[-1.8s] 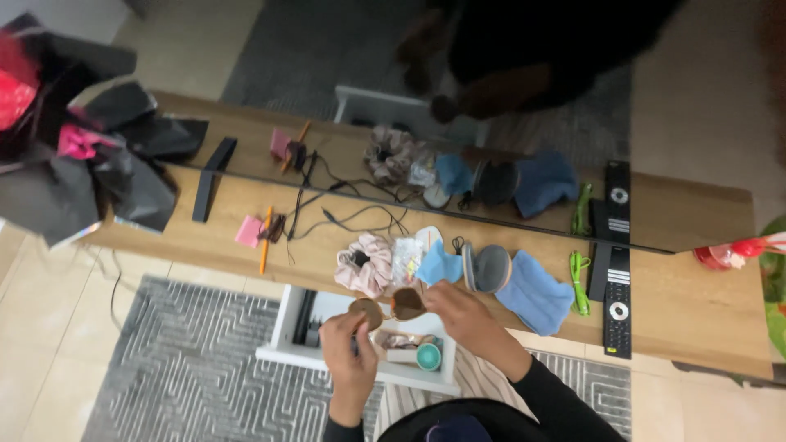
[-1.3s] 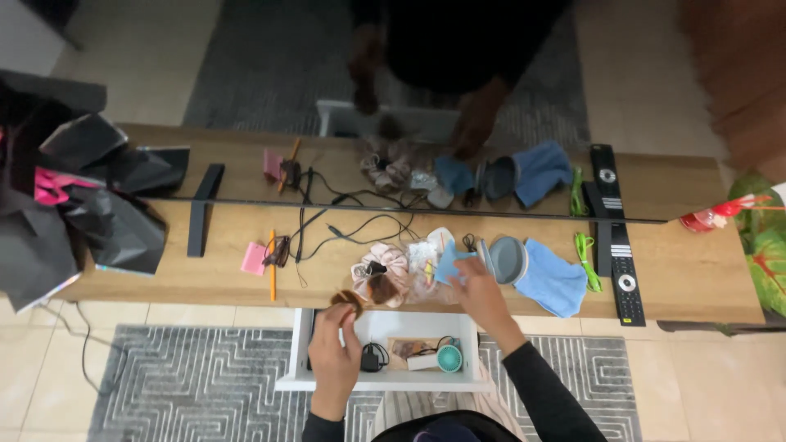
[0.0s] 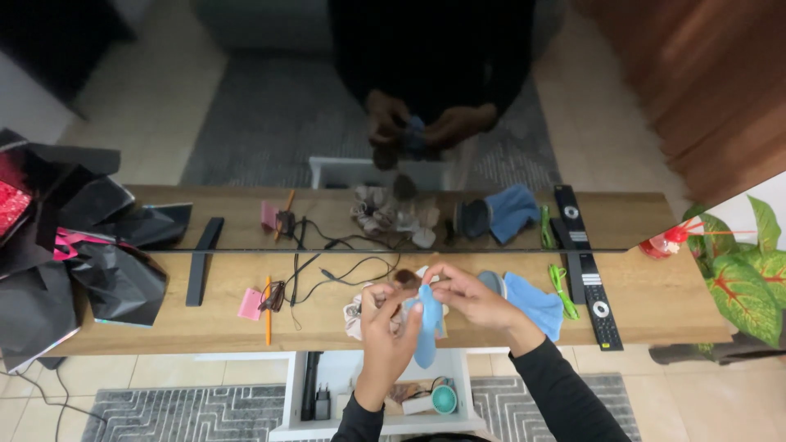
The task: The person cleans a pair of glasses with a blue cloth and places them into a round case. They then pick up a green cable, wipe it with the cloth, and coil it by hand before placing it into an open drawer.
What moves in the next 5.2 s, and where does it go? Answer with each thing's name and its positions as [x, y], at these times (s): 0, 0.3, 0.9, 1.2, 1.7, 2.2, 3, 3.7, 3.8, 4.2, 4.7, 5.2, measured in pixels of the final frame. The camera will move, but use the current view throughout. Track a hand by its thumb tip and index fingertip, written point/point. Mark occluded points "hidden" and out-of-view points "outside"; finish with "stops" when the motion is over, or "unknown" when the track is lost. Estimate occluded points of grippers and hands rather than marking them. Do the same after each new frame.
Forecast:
brown folding sunglasses: [400, 284] [417, 278] [453, 277] [446, 274] [449, 280] [451, 299] [467, 299] [485, 306] [487, 307] [489, 313] [484, 318] [543, 354]
small light blue lens cloth: [427, 324] [461, 321] [479, 305] [475, 295] [484, 312] [485, 348] [474, 320] [474, 315] [476, 315] [471, 339] [460, 345] [521, 368]
left hand: [419, 306]/[414, 293] [434, 297]/[430, 290] [464, 297]/[457, 294] [460, 293]/[454, 289] [458, 298]/[452, 295] [416, 315]/[435, 299] [472, 345]/[452, 323] [472, 340]/[457, 325] [473, 344]/[459, 325] [482, 353]/[458, 322] [482, 357]/[463, 328] [508, 397]/[490, 363]
right hand: [434, 295]/[424, 283] [450, 293]/[439, 276] [477, 299]/[469, 269] [476, 291]/[472, 280] [499, 293]/[490, 293] [508, 325]/[505, 329] [504, 318]/[497, 327] [517, 320]/[494, 303] [500, 319]/[484, 301] [483, 330]/[473, 314] [481, 350]/[469, 336] [556, 254]/[539, 249]

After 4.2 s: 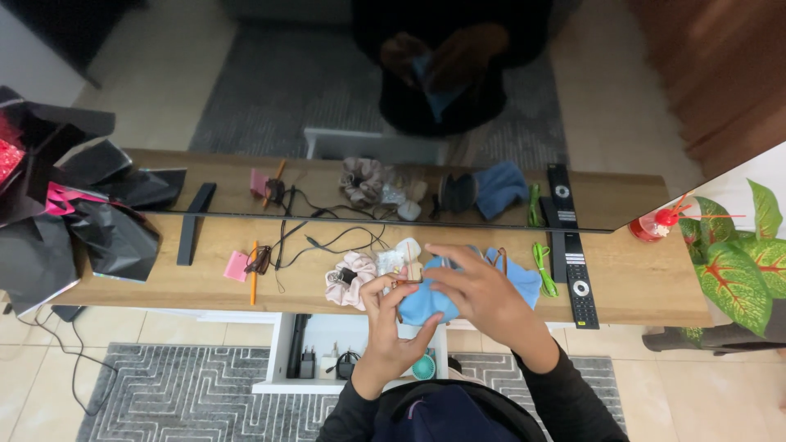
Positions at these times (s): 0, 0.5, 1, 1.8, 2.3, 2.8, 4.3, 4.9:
brown folding sunglasses: [447, 277] [441, 282] [487, 315] [493, 314] [491, 311] [468, 290] [452, 262] [459, 256]
small light blue lens cloth: [427, 301] [417, 307] [467, 328] [470, 323] [469, 320] [455, 306] [445, 268] [451, 259]
left hand: [439, 316]/[413, 283] [438, 319]/[418, 289] [453, 355]/[433, 319] [463, 352]/[447, 319] [461, 349]/[449, 321] [439, 332]/[425, 303] [416, 292]/[405, 270] [411, 288]/[416, 271]
right hand: [437, 293]/[428, 276] [435, 311]/[425, 298] [514, 223]/[500, 218] [439, 285]/[435, 293] [445, 290]/[441, 290] [492, 210]/[477, 212] [487, 279]/[478, 270] [493, 273]/[485, 269]

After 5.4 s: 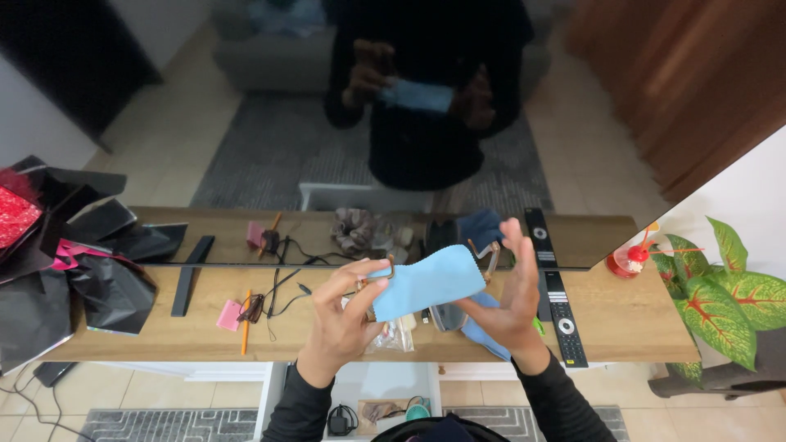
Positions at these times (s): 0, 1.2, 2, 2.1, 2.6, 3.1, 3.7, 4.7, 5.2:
brown folding sunglasses: [435, 277] [427, 285] [433, 297] [434, 297] [431, 302] [437, 341] hidden [415, 312] [420, 311]
small light blue lens cloth: [427, 282] [420, 287] [419, 294] [421, 294] [430, 295] [442, 357] [442, 311] [417, 300] [397, 313]
left hand: [387, 303]/[382, 279] [390, 295]/[373, 281] [373, 295]/[373, 297] [381, 303]/[381, 297] [393, 323]/[404, 298] [402, 357]/[420, 343] [428, 306]/[431, 276] [415, 331]/[408, 303] [392, 323]/[401, 318]
right hand: [448, 295]/[519, 237] [463, 296]/[449, 285] [465, 304]/[449, 290] [466, 304]/[450, 290] [469, 308]/[457, 292] [470, 352]/[449, 340] [462, 312]/[449, 299] [428, 296]/[420, 291] [399, 320]/[407, 300]

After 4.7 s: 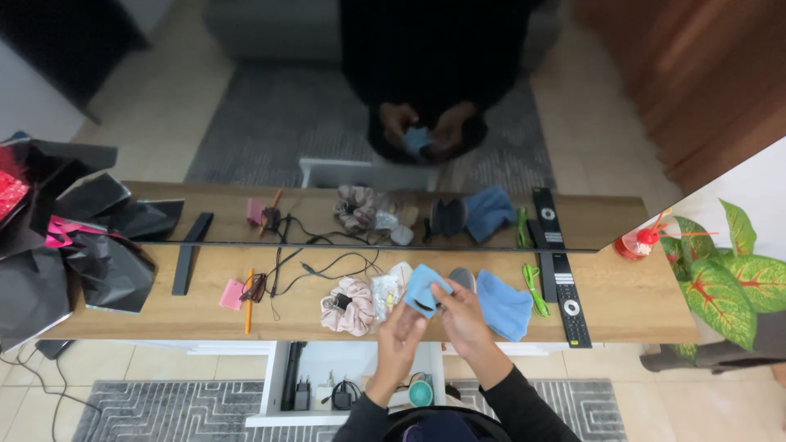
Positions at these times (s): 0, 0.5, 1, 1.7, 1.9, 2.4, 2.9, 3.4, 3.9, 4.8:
brown folding sunglasses: [422, 302] [428, 301] [433, 300] [515, 300] hidden hidden hidden hidden hidden hidden
small light blue lens cloth: [425, 290] [404, 302] [428, 305] [499, 302] [498, 303] [494, 289] [514, 281] [507, 284] [477, 288] [489, 282]
left hand: [423, 321]/[415, 293] [399, 312]/[407, 306] [426, 320]/[433, 315] [505, 320]/[486, 287] [499, 317]/[489, 301] [475, 298]/[461, 286] [447, 287]/[437, 287] [449, 287]/[437, 289] [469, 309]/[446, 267] [484, 312]/[453, 259]
right hand: [437, 286]/[428, 280] [406, 309]/[415, 290] [435, 316]/[452, 274] [512, 317]/[514, 291] [509, 311]/[505, 297] [513, 290]/[506, 284] [528, 280]/[522, 277] [518, 281]/[511, 275] [487, 284]/[483, 277] [501, 275]/[490, 263]

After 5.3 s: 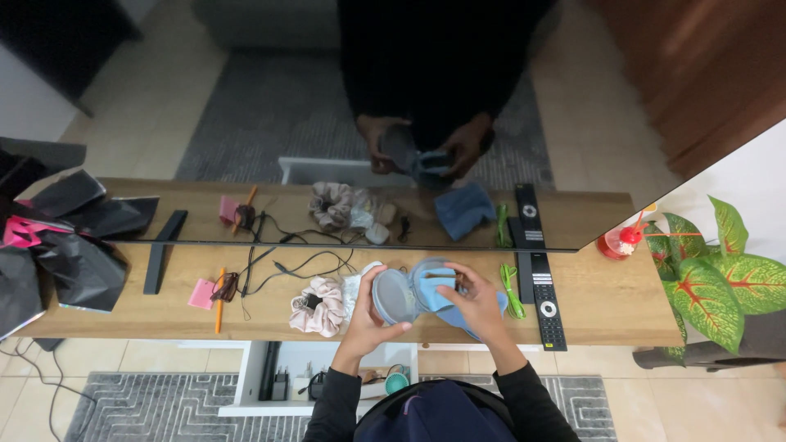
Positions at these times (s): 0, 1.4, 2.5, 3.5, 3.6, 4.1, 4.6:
round beige zip case with gray lining: [413, 291] [428, 295] [438, 303] [435, 301] [446, 316] [424, 304] [440, 343]
left hand: [409, 327]/[385, 268] [432, 331]/[402, 269] [429, 300]/[429, 282] [431, 305]/[417, 273] [443, 320]/[433, 282] [417, 295]/[416, 282] [449, 357]/[436, 300]
right hand: [440, 290]/[444, 266] [486, 277]/[455, 269] [454, 293]/[449, 275] [473, 280]/[475, 276] [475, 279]/[477, 274] [447, 320]/[445, 319] [459, 304]/[459, 298]

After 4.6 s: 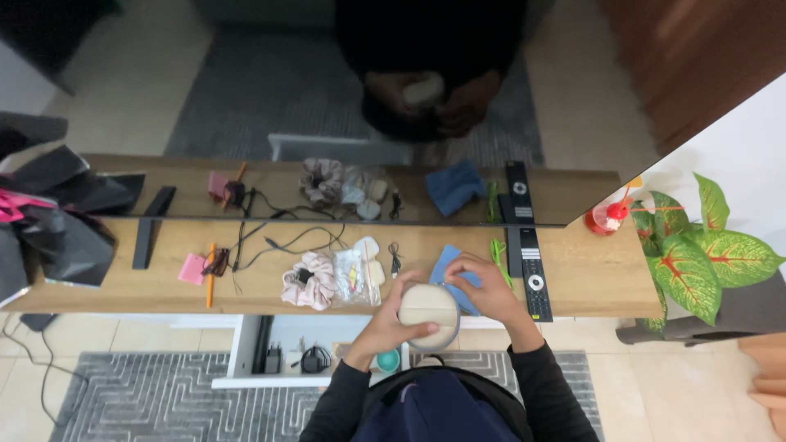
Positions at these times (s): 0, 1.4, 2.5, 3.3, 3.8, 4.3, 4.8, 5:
round beige zip case with gray lining: [429, 316] [324, 348] [381, 298] [380, 289] [380, 289] [387, 287] [391, 295] [391, 295]
left hand: [437, 328]/[424, 275] [305, 343]/[310, 368] [368, 295]/[363, 297] [358, 337]/[357, 339] [361, 338]/[361, 339] [387, 299]/[381, 275] [389, 314]/[380, 289] [388, 313]/[386, 289]
right hand: [447, 279]/[448, 273] [331, 351]/[335, 341] [376, 338]/[384, 324] [358, 353]/[361, 341] [363, 352]/[366, 342] [413, 332]/[414, 327] [450, 322]/[455, 317] [483, 269]/[503, 270]

